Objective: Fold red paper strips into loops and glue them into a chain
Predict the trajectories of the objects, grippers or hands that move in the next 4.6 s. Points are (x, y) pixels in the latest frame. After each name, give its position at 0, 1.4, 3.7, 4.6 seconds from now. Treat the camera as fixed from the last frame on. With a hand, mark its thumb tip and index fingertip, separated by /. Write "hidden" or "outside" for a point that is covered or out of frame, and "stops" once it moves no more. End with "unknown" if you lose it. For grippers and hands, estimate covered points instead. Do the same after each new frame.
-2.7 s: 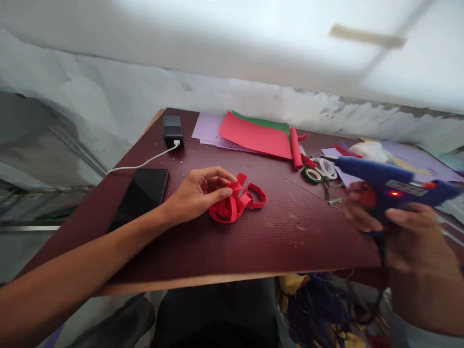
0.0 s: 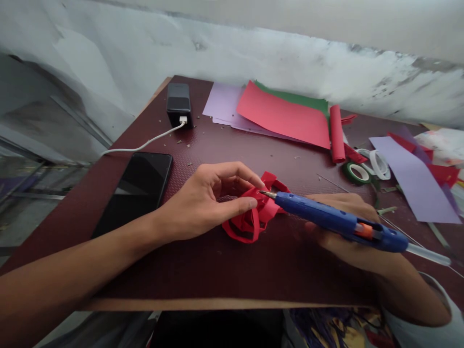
right hand: (309, 224)/(302, 235) (309, 223)/(312, 238) unknown

